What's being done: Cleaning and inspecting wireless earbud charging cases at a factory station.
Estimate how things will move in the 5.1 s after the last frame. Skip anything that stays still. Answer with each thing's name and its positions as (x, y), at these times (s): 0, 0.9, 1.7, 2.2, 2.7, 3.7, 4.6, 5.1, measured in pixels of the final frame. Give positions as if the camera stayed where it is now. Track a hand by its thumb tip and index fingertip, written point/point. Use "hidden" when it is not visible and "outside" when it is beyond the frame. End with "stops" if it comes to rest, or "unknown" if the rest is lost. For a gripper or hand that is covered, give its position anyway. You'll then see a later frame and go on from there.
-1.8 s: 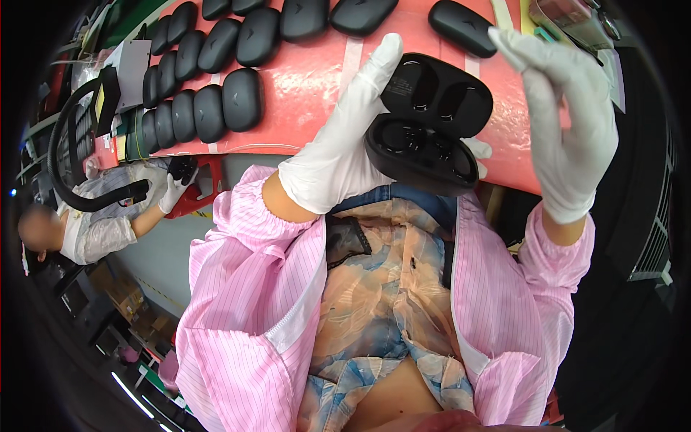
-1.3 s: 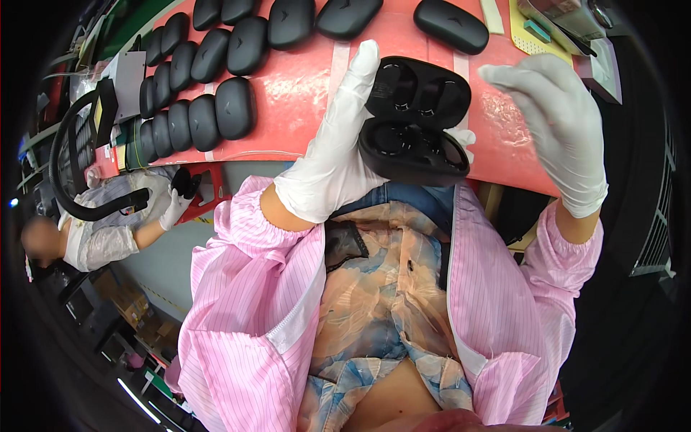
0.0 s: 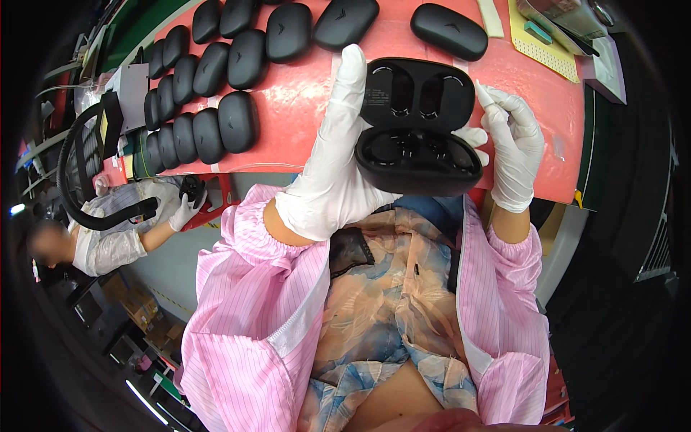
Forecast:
black earbud charging case: (418, 127) (403, 111) (411, 111) (416, 123) (393, 125) (380, 96) (361, 121) (371, 142)
white cleaning wipe: (485, 97) (499, 86) (462, 101) (452, 97) (440, 92) (395, 135) (456, 126) (392, 126)
left hand: (341, 54)/(431, 91) (371, 73)/(419, 79) (413, 135)/(394, 51) (422, 142)/(390, 46) (396, 138)/(367, 52) (337, 57)/(392, 64) (326, 47)/(443, 58) (427, 183)/(421, 104)
right hand: (488, 107)/(483, 88) (497, 99)/(488, 77) (464, 107)/(447, 81) (430, 129)/(425, 90) (446, 122)/(434, 85) (415, 148)/(385, 138) (470, 149)/(442, 122) (430, 150)/(396, 127)

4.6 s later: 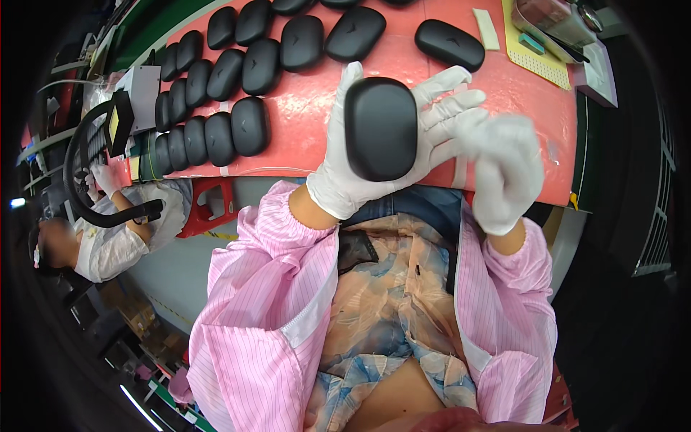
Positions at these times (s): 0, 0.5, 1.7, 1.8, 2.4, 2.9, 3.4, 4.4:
black earbud charging case: (381, 129) (390, 148) (416, 133) (417, 137) (411, 145) (409, 130) (401, 130) (396, 136)
white cleaning wipe: (471, 132) (415, 132) (404, 162) (411, 149) (487, 106) (460, 125) (465, 135) (465, 135)
cream eraser strip: (486, 29) (486, 29) (486, 29) (486, 29) (486, 29) (486, 29) (487, 26) (393, 125)
left hand: (351, 58)/(455, 71) (442, 186)/(436, 113) (382, 71)/(445, 106) (386, 77)/(443, 111) (399, 77)/(459, 125) (385, 65)/(451, 103) (378, 82)/(437, 111) (393, 91)/(422, 107)
right hand: (482, 154)/(458, 129) (445, 155)/(416, 133) (438, 169)/(410, 155) (445, 164)/(415, 147) (502, 129)/(485, 112) (477, 142)/(466, 122) (487, 15)/(496, 21) (413, 126)/(403, 111)

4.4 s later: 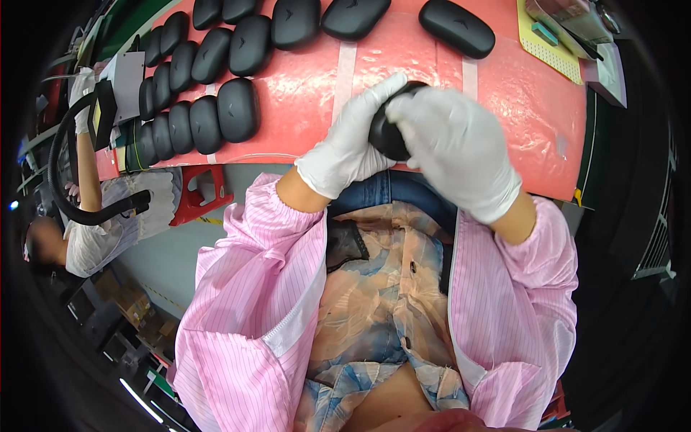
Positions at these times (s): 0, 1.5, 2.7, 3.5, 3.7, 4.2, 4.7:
black earbud charging case: (395, 121) (402, 123) (436, 143) (439, 144) (440, 148) (454, 146) (418, 144)
cream eraser strip: (395, 110) (428, 102) hidden (538, 58) stops
green polishing block: (544, 33) (544, 33) hidden (474, 136) (475, 141) (539, 112) (517, 101)
left hand: (393, 72)/(425, 91) (395, 70)/(437, 98) (441, 103)/(483, 142) (438, 87)/(468, 116) (438, 92)/(469, 122) (458, 97)/(499, 141) (422, 102)/(457, 141)
right hand: (416, 111)/(406, 95) (434, 87)/(431, 77) (532, 86)/(533, 77) (471, 146)/(480, 137) (473, 151)/(482, 144) (532, 125)/(545, 114) (506, 110)/(522, 103)

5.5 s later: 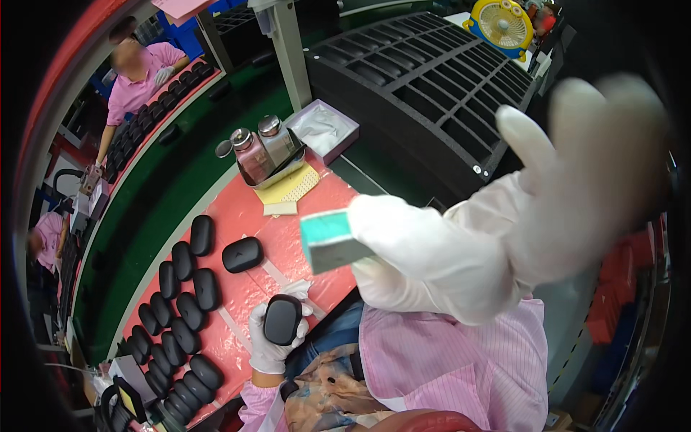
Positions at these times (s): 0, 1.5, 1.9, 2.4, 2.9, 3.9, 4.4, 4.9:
black earbud charging case: (282, 320) (249, 329) (252, 327) (261, 313) (259, 337) (280, 323) (272, 313) (276, 313)
white cleaning wipe: (297, 291) (290, 297) (289, 298) (251, 344) (270, 274) (262, 280) stops
cream eraser strip: (281, 208) (281, 208) (281, 208) (281, 208) (281, 208) (268, 220) (270, 307) (266, 293)
green polishing block: (337, 240) (278, 192) stops
left hand: (259, 302)/(298, 295) (222, 323)/(247, 302) (225, 320)/(251, 298) (233, 308)/(261, 296) (229, 318)/(269, 313) (251, 313)/(279, 301) (247, 307)/(269, 294) (253, 305)/(266, 298)
right hand: (321, 234)/(315, 218) (298, 302)/(289, 295) (299, 300)/(290, 296) (275, 319)/(253, 329) (288, 274)/(267, 272) (269, 250)/(258, 239) (269, 299)/(258, 299) (272, 314)/(262, 312)

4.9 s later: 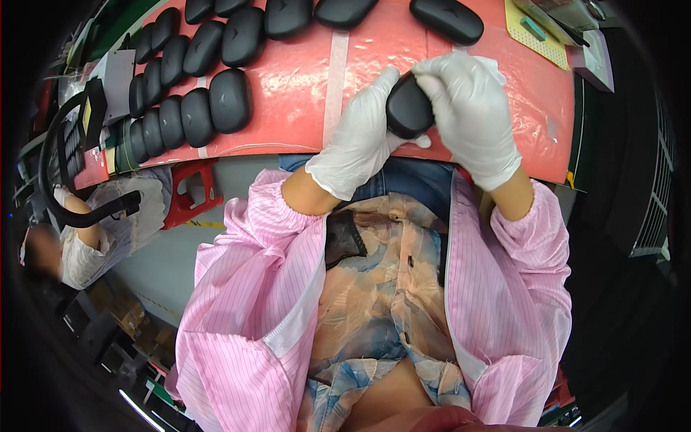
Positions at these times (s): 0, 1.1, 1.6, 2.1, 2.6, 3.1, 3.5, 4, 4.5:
black earbud charging case: (410, 105) (412, 92) (417, 92) (402, 80) (385, 82) (588, 104) (561, 94) (567, 93) (567, 93)
white cleaning wipe: (491, 70) (491, 70) (458, 56) (456, 111) (441, 75) (453, 72) stops
cream eraser strip: (419, 75) (530, 54) stops
left hand: (394, 70)/(416, 79) (376, 45)/(435, 70) (384, 46)/(432, 66) (366, 40)/(423, 56) (367, 54)/(399, 41) (454, 72)/(449, 58) (388, 23)/(394, 4) outside outside
right hand: (415, 103)/(408, 91) (502, 76)/(508, 58) (466, 83)/(446, 58) (477, 130)/(462, 105) (458, 116)/(462, 76) (578, 126)/(605, 108) (562, 127)/(569, 87) (324, 166)/(278, 154) (395, 149)/(383, 151)

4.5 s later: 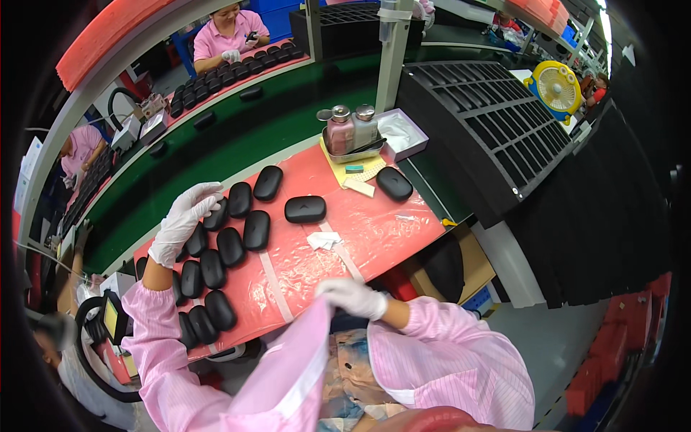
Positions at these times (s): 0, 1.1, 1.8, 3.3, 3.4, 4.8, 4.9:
black earbud charging case: hidden (241, 104) (197, 127) (374, 230) (367, 239) (353, 247) (342, 254)
left hand: (213, 198)/(219, 189) (239, 113)/(234, 103) (205, 129)/(188, 139) (335, 235)/(363, 237) (338, 237)/(373, 234) (342, 253)/(345, 229) (325, 249)/(341, 229)
right hand: (323, 301)/(319, 307) (378, 272)/(375, 270) (382, 266)/(379, 263) (369, 251)/(369, 218) (366, 257)/(372, 220) (427, 210)/(428, 205) (424, 215)/(423, 209)

